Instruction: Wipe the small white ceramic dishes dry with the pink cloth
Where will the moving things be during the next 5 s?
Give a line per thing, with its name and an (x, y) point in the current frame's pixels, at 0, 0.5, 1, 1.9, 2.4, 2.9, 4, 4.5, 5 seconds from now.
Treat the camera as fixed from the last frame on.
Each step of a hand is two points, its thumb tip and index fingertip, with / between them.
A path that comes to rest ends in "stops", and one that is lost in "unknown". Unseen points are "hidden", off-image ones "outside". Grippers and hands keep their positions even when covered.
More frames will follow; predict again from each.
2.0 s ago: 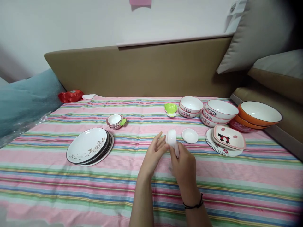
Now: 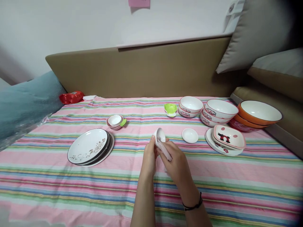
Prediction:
left hand: (154, 135)/(166, 137) (151, 134)/(163, 137) (152, 134)/(163, 139) (154, 135)/(162, 134) (158, 137)/(163, 133) (164, 145)/(168, 145) (150, 136)/(161, 141) (156, 138)/(158, 134) (160, 140)/(162, 136)
right hand: (161, 149)/(157, 143) (158, 153)/(157, 134) (164, 154)/(158, 137) (166, 151)/(163, 138) (162, 150)/(160, 147) (166, 150)/(162, 143) (163, 151)/(158, 140) (159, 151)/(158, 145) (161, 150)/(161, 149)

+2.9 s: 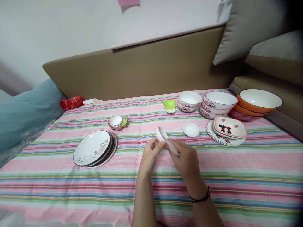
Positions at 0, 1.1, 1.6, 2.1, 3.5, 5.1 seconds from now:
pink cloth: (172, 148) (166, 147) (169, 148) (171, 147) (168, 146) (164, 162)
left hand: (165, 140)/(169, 140) (151, 133)/(162, 138) (156, 135)/(158, 130) (160, 136)/(162, 132) (154, 133)/(163, 136) (160, 134)/(162, 129)
right hand: (168, 145)/(163, 139) (165, 147)/(159, 137) (161, 147)/(160, 141) (162, 146)/(163, 145) (162, 147)/(161, 137) (162, 142)/(159, 133)

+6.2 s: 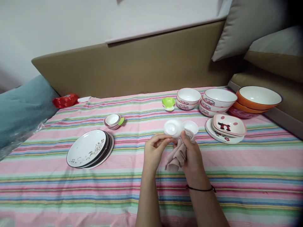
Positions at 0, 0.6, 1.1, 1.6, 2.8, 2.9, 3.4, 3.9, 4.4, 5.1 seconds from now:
small white ceramic dish: (173, 129) (180, 127) (180, 130) (178, 129) (163, 134) (163, 133) (163, 150) hidden hidden hidden
pink cloth: (178, 156) (184, 152) (184, 154) (182, 154) (170, 140) (171, 139) (174, 168) hidden hidden hidden
left hand: (171, 139)/(172, 138) (174, 142)/(170, 136) (174, 142)/(169, 135) (166, 135)/(165, 131) (164, 134)/(166, 128) (164, 134)/(166, 128) (168, 151)/(173, 141) unknown
right hand: (182, 130)/(179, 132) (186, 139)/(184, 133) (184, 143)/(184, 135) (185, 139)/(182, 135) (167, 138)/(163, 126) (168, 138)/(163, 126) (170, 161)/(165, 143) unknown

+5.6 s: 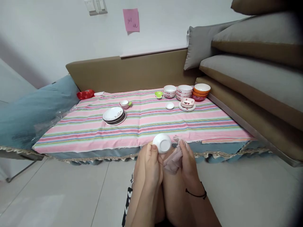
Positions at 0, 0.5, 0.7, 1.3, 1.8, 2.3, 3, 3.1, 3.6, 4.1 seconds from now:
small white ceramic dish: (162, 143) (164, 146) (164, 150) (164, 150) (161, 150) (161, 149) (159, 147) (157, 147) (163, 147) (157, 144)
pink cloth: (174, 158) (173, 163) (173, 158) (175, 159) (170, 159) (173, 159) (168, 160) (165, 156) (174, 160) (165, 164)
left hand: (155, 144)/(159, 144) (163, 147)/(167, 142) (167, 150)/(172, 147) (167, 152)/(172, 157) (163, 153)/(170, 154) (163, 153)/(169, 150) (162, 154)/(163, 145) (160, 151)/(162, 144) (162, 153)/(165, 143) (153, 147)/(156, 138)
right hand: (179, 144)/(175, 139) (173, 144)/(170, 137) (170, 152)/(165, 140) (173, 156)/(168, 142) (170, 159)/(162, 143) (171, 153)/(163, 138) (167, 154)/(161, 139) (165, 155)/(156, 142) (172, 149)/(167, 135) (166, 156)/(167, 138)

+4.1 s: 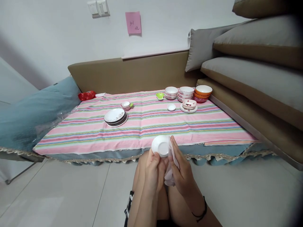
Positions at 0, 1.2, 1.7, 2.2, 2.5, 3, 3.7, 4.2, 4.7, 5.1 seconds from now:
small white ceramic dish: (161, 146) (163, 157) (162, 158) (162, 158) (165, 159) (165, 159) (166, 159) (168, 160) (170, 162) (159, 159)
pink cloth: (170, 166) (177, 171) (175, 174) (175, 175) (173, 171) (167, 180) (170, 177) (173, 174) (182, 170) (167, 180)
left hand: (158, 149)/(160, 140) (152, 146)/(161, 138) (154, 149)/(159, 144) (155, 149)/(161, 145) (155, 148)/(166, 141) (153, 148)/(162, 142) (158, 150)/(165, 145) (161, 149)/(167, 148) (161, 148)/(173, 145) (150, 149)/(159, 144)
right hand: (171, 158)/(172, 139) (175, 167)/(171, 151) (172, 167)/(170, 152) (173, 164)/(170, 150) (171, 161)/(165, 148) (173, 180)/(159, 171) (172, 179)/(162, 165) (175, 177)/(167, 160) (179, 159)/(173, 153) (170, 184)/(157, 174)

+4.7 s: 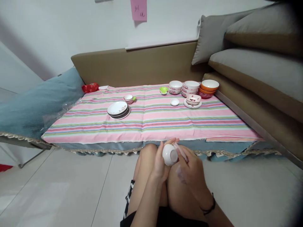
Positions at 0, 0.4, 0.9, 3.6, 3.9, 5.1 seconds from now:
small white ceramic dish: (170, 154) (159, 151) (156, 149) (174, 100) stops
pink cloth: (182, 162) (167, 170) (171, 161) (182, 113) (181, 108) (174, 100)
left hand: (163, 141)/(174, 138) (151, 141)/(161, 136) (151, 139)/(157, 136) (167, 115)/(169, 117) (169, 113)/(170, 115) (170, 113)/(171, 115)
right hand: (180, 152)/(174, 146) (170, 174)/(157, 165) (175, 167)/(162, 155) (175, 104)/(178, 103) (172, 105)/(175, 100) (173, 106)/(172, 99)

